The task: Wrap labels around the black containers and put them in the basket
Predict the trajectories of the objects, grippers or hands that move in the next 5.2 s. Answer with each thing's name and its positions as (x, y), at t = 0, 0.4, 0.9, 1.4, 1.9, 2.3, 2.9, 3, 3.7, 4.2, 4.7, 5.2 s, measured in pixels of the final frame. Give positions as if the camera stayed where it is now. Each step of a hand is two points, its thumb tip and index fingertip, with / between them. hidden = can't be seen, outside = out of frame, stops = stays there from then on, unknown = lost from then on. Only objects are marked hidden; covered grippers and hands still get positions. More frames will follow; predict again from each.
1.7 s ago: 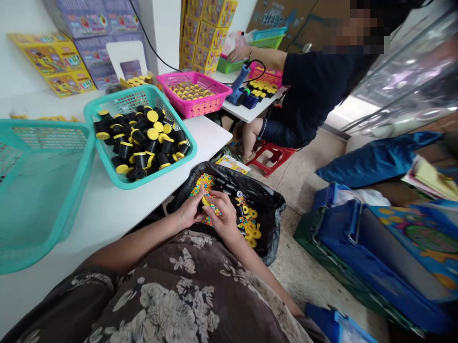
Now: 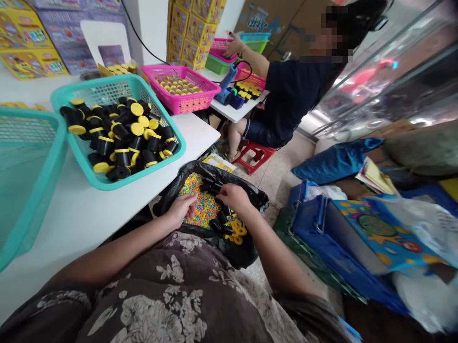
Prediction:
black cylindrical container: hidden (202, 189) (204, 198) (194, 201) (198, 201) (197, 200) (199, 205) (196, 204) (198, 205) (201, 203) (199, 201) (198, 199)
yellow round lid: hidden hidden hidden hidden hidden (234, 207) (209, 205) (205, 203) (204, 204) (204, 199) (198, 199) (204, 196)
left hand: (200, 193)/(197, 203) (203, 196)/(196, 204) (194, 198)/(193, 199) (187, 197)/(188, 190) (207, 206)/(201, 201) (206, 205)/(198, 198) (210, 212)/(203, 206) (208, 211)/(201, 206) (208, 211)/(202, 206) (207, 198)/(201, 203) (199, 196)/(194, 203) (209, 204)/(202, 201)
right hand: (218, 194)/(220, 193) (205, 192)/(204, 187) (199, 204)/(202, 195) (187, 202)/(194, 200) (212, 191)/(211, 198) (237, 212)/(233, 206) (207, 207)/(208, 201) (202, 206)/(200, 200) (203, 202)/(204, 205) (205, 195)/(206, 202) (200, 197)/(203, 203) (205, 193)/(203, 199)

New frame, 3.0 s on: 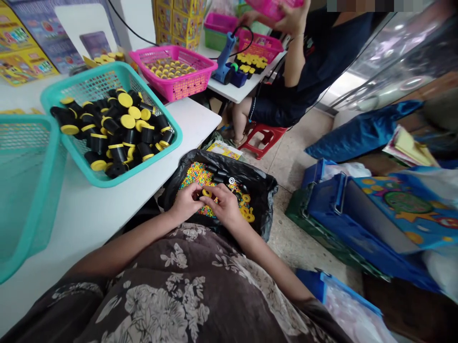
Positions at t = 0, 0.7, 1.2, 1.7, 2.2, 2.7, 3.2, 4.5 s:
left hand: (211, 200)/(204, 196) (211, 201)/(205, 196) (208, 187)/(203, 193) (200, 186)/(196, 194) (211, 193)/(204, 191) (209, 195)/(203, 193) (211, 193)/(204, 194) (199, 184)/(198, 192)
right hand: (204, 196)/(202, 190) (204, 192)/(206, 195) (206, 185)/(208, 191) (201, 187)/(205, 192) (205, 183)/(205, 189) (207, 185)/(209, 189) (209, 185)/(212, 193) (199, 192)/(199, 188)

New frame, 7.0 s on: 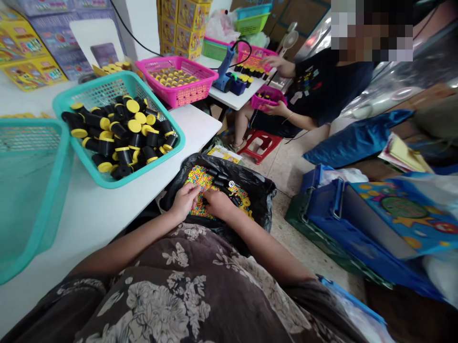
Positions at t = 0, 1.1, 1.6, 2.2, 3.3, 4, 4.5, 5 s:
yellow round lid: hidden hidden hidden (248, 190) (206, 196) (209, 195) (205, 195) (202, 189)
left hand: (202, 187)/(197, 195) (208, 205)/(211, 197) (211, 203)/(207, 195) (213, 202)/(207, 196) (213, 201)/(207, 196) (209, 189)/(206, 193) (206, 187)/(200, 195) (200, 184)/(198, 192)
right hand: (208, 205)/(204, 200) (212, 205)/(211, 195) (244, 202)/(242, 198) (247, 193)/(244, 188) (206, 190)/(206, 195) (209, 188)/(210, 191) (204, 189)/(206, 191) (209, 187)/(205, 188)

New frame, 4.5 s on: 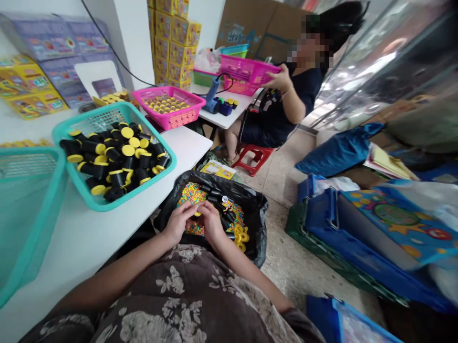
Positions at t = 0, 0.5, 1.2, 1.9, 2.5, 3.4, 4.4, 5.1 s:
black cylindrical container: hidden hidden hidden hidden hidden (204, 201) (199, 211) (185, 210)
left hand: (198, 206)/(193, 213) (192, 203)/(191, 210) (193, 205)/(191, 213) (185, 201)/(190, 211) (193, 204)/(189, 211) (194, 206)/(190, 210) (204, 217)/(200, 208) (187, 212)/(190, 206)
right hand: (197, 207)/(199, 209) (201, 205)/(198, 206) (194, 208)/(194, 209) (189, 207)/(196, 205) (124, 127)/(135, 126) (202, 204)/(203, 195) (199, 204)/(200, 210) (195, 209)/(200, 209)

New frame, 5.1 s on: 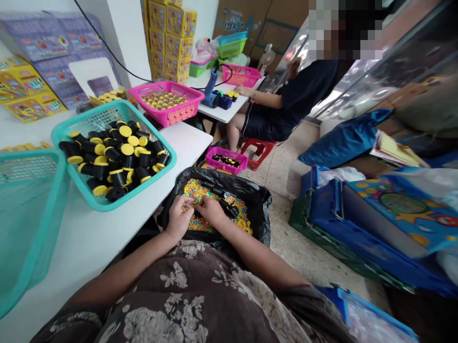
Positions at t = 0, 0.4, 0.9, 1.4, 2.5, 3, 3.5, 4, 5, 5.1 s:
black cylindrical container: (188, 207) (201, 209) (196, 209) (198, 209) (197, 209) (200, 212) stops
yellow round lid: hidden hidden hidden hidden hidden (237, 211) (203, 210) (204, 213) (199, 211) (200, 210)
left hand: (190, 208)/(192, 203) (207, 214)/(207, 204) (207, 213)/(199, 209) (207, 214)/(200, 210) (207, 214)/(200, 211) (210, 219)/(203, 213) (212, 220)/(204, 216) (211, 220)/(207, 212) (200, 203)/(195, 211) (200, 203)/(195, 211)
right hand: (197, 205)/(203, 205) (201, 201)/(202, 209) (242, 206)/(240, 206) (237, 215)/(236, 206) (243, 236)/(238, 228) (235, 213)/(240, 214) (209, 207)/(213, 208) (207, 209)/(213, 213) (201, 204)/(204, 208) (201, 203)/(203, 208)

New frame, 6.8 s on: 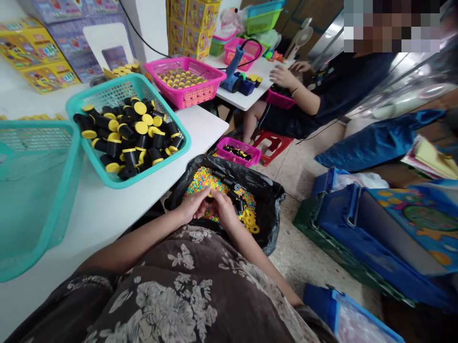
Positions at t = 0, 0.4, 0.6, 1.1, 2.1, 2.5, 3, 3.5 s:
left hand: (210, 186)/(206, 204) (208, 185)/(205, 203) (209, 186)/(206, 204) (212, 191)/(208, 205) (209, 188)/(206, 203) (211, 188)/(207, 194) (208, 186)/(207, 194) (208, 185)/(209, 201)
right hand: (210, 189)/(210, 198) (209, 190)/(206, 202) (206, 192)/(210, 203) (208, 197)/(210, 207) (211, 190)/(209, 200) (211, 192)/(212, 194) (207, 198)/(206, 195) (202, 207)/(207, 192)

